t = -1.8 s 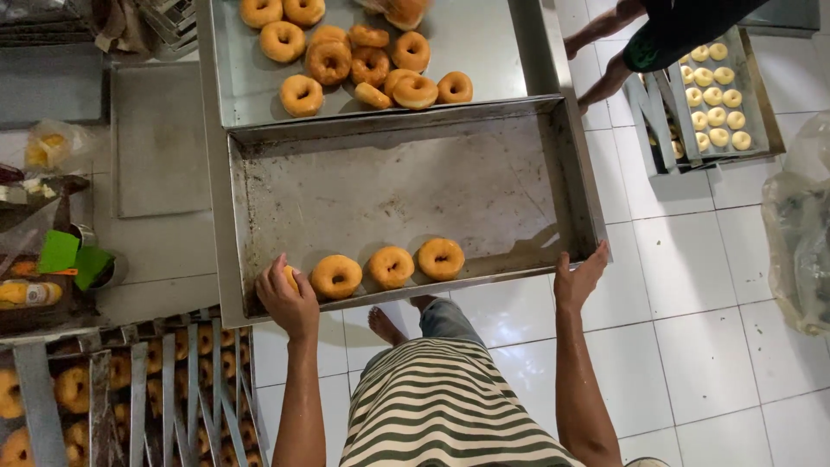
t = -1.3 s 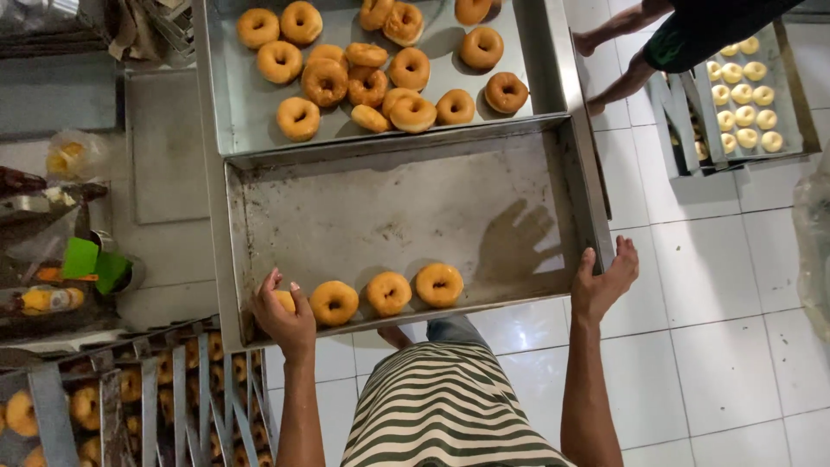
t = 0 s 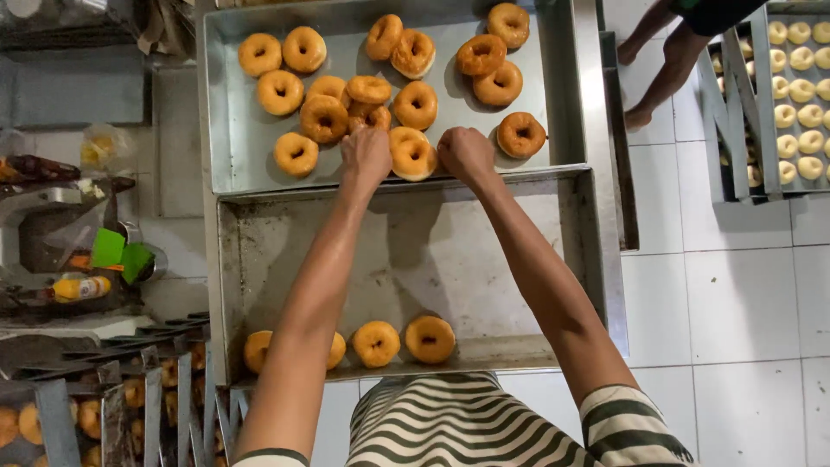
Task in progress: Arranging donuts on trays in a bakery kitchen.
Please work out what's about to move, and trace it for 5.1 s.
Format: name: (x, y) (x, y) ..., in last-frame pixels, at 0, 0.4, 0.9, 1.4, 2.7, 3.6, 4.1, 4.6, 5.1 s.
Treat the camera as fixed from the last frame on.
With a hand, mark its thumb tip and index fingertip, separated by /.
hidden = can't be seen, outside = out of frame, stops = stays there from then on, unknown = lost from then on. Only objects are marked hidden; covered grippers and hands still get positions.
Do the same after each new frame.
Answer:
golden ring donut: (412, 154) (423, 194) (435, 260) (473, 260) (562, 342) (559, 349) stops
pale golden ring donut: (370, 165) (370, 165) (370, 165) (370, 165) (370, 165) (370, 165) (406, 197) (485, 270) (485, 270)
left hand: (380, 143)/(379, 141) (399, 193)/(396, 193) (385, 254)/(374, 260) (447, 251)/(444, 244) (526, 323)/(520, 314) (344, 177)/(330, 164) (390, 198)/(382, 178) (428, 271)/(419, 276) (447, 235)/(444, 233)
right hand: (445, 145)/(443, 147) (450, 187)/(451, 184) (517, 262)/(508, 266) (577, 330)/(568, 321) (552, 304)/(554, 293) (391, 207)/(402, 187) (416, 210)/(429, 192) (543, 266)/(553, 272) (510, 236)/(506, 230)

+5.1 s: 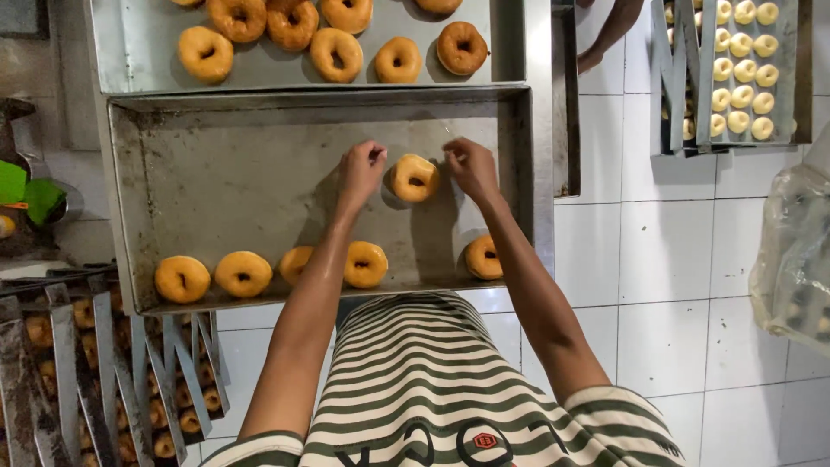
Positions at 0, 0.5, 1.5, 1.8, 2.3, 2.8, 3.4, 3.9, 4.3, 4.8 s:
pale golden ring donut: (415, 178) (418, 245) stops
golden ring donut: (237, 14) (237, 14) (237, 14) (237, 14) (237, 14) (237, 14) (237, 14) (264, 14) (284, 57) (305, 68)
left hand: (385, 150)/(383, 150) (395, 219)/(392, 215) (351, 236)/(354, 232) (349, 243)/(350, 237) (312, 250)/(300, 255) (261, 227)/(252, 236) (227, 38)/(219, 35) (255, 35)/(256, 26) (264, 35)/(251, 37) (282, 50)/(289, 47)
right hand: (448, 151)/(445, 146) (434, 223)/(431, 213) (471, 224)/(462, 218) (468, 220)/(462, 211) (470, 224)/(467, 211) (429, 200)/(438, 202) (316, 52)/(330, 58) (309, 33)/(301, 8) (328, 56)/(334, 62) (335, 71)/(345, 74)

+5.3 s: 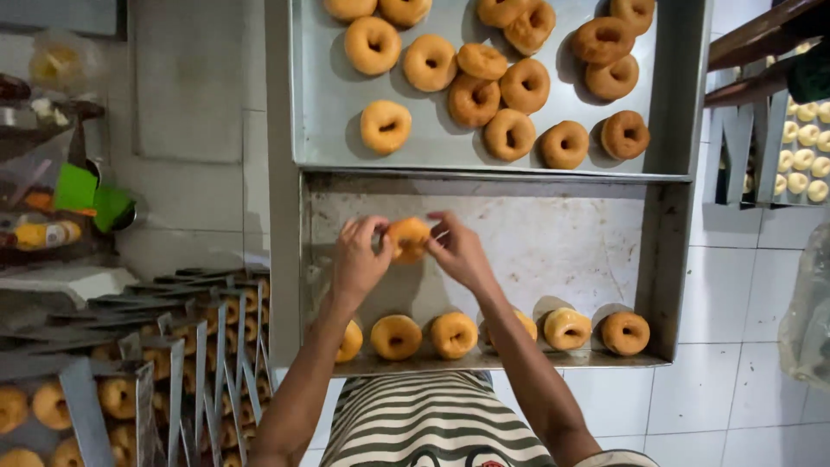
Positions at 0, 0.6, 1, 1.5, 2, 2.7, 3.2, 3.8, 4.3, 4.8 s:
golden ring donut: (409, 240) (392, 260) (375, 256) (332, 281) (319, 284) (325, 273) stops
light golden ring donut: (385, 126) (385, 126) (385, 126) (385, 126) (385, 126) (385, 126) (377, 121) (371, 212) stops
left hand: (388, 236)/(386, 221) (358, 266)/(351, 267) (301, 306)/(290, 297) (274, 314)/(264, 303) (275, 303)/(265, 292) (354, 141)/(347, 130) (348, 124)/(347, 117) (343, 216)/(340, 207) (274, 260)/(263, 239) (260, 279)/(250, 256)
right hand: (429, 238)/(431, 216) (434, 248)/(437, 242) (406, 246)/(400, 228) (363, 268)/(358, 250) (355, 269)/(352, 250) (415, 151)/(419, 148) (406, 111)/(406, 105) (398, 209)/(398, 201) (424, 203)/(439, 217) (425, 219)/(439, 230)

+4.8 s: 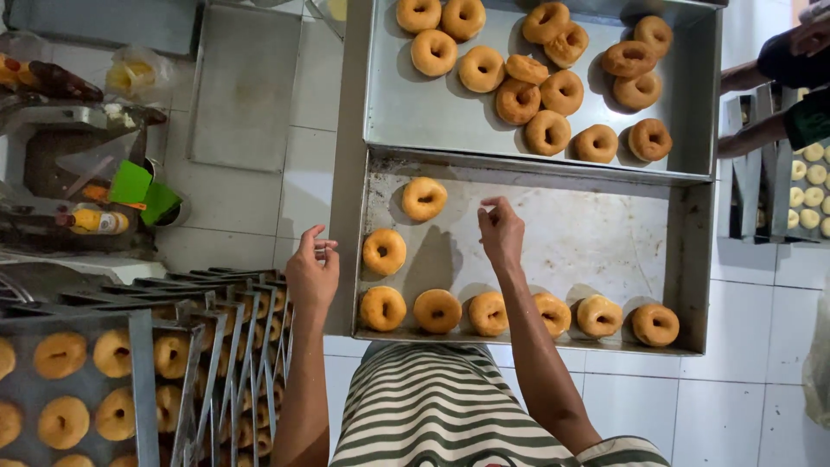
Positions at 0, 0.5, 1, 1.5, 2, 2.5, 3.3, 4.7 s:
light golden ring donut: (424, 198) (422, 199) (389, 192) (393, 179) stops
golden ring donut: (547, 132) (547, 132) (547, 132) (547, 132) (547, 132) (532, 127) (525, 162) (464, 238)
left hand: (329, 248)/(322, 226) (320, 257)/(311, 233) (316, 265)/(308, 242) (383, 221)/(383, 199) (519, 133)/(509, 132) (515, 133)/(499, 135) (503, 182)/(490, 172) (445, 209)/(448, 190)
right hand: (477, 206)/(488, 218) (451, 197)/(456, 182) (420, 195)/(424, 176) (531, 204)/(526, 198) (573, 124)/(577, 127) (553, 124)/(562, 109) (519, 189)/(540, 161) (481, 233)/(483, 217)

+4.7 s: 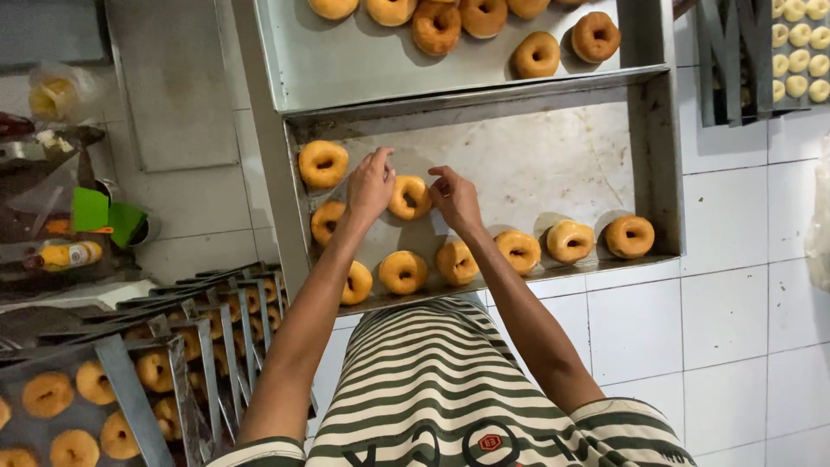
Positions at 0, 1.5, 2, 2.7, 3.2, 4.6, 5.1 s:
golden ring donut: (409, 197) (379, 222) stops
golden brown ring donut: (436, 27) (423, 35) (396, 71) (397, 81) (385, 80) (366, 164) (366, 164)
left hand: (392, 171)/(390, 151) (366, 178)/(353, 161) (373, 146)/(361, 128) (366, 87)/(359, 89) (362, 94)/(353, 86) (331, 200)/(301, 178) (336, 201)/(319, 184)
right hand: (434, 189)/(433, 171) (427, 58)/(433, 36) (410, 60)/(415, 56) (434, 62)/(436, 65) (416, 81)/(412, 69) (406, 165)/(409, 146) (410, 179)/(413, 185)

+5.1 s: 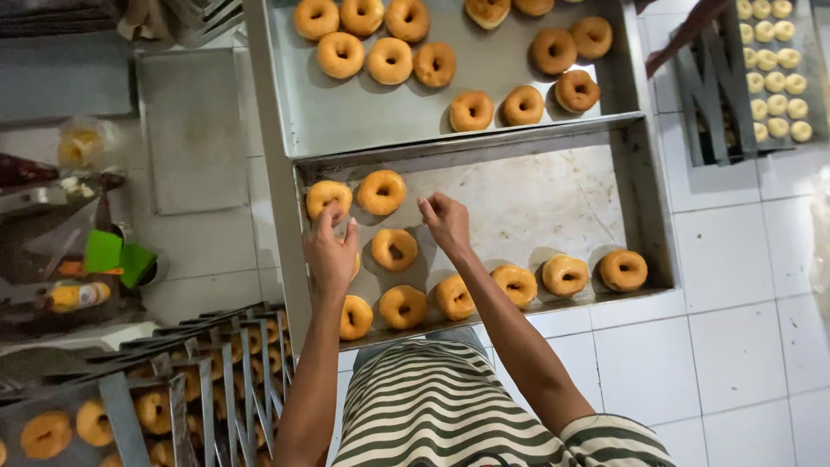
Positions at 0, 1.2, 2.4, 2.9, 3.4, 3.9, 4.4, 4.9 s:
golden ring donut: (471, 112) (471, 112) (450, 95) (452, 198) (453, 211) (453, 211) (454, 230) (454, 233)
left hand: (353, 222)/(337, 206) (445, 118)/(438, 112) (427, 106)/(422, 101) (430, 202)/(426, 200) (428, 212)/(419, 218) (429, 198)/(426, 195) (435, 223)/(431, 220) (419, 226)/(410, 221)
right hand: (422, 200)/(425, 206) (506, 117)/(507, 111) (474, 88)/(471, 82) (478, 190)/(474, 179) (485, 205)/(492, 208) (479, 193)/(478, 192) (480, 222)/(479, 222) (492, 221)/(492, 219)

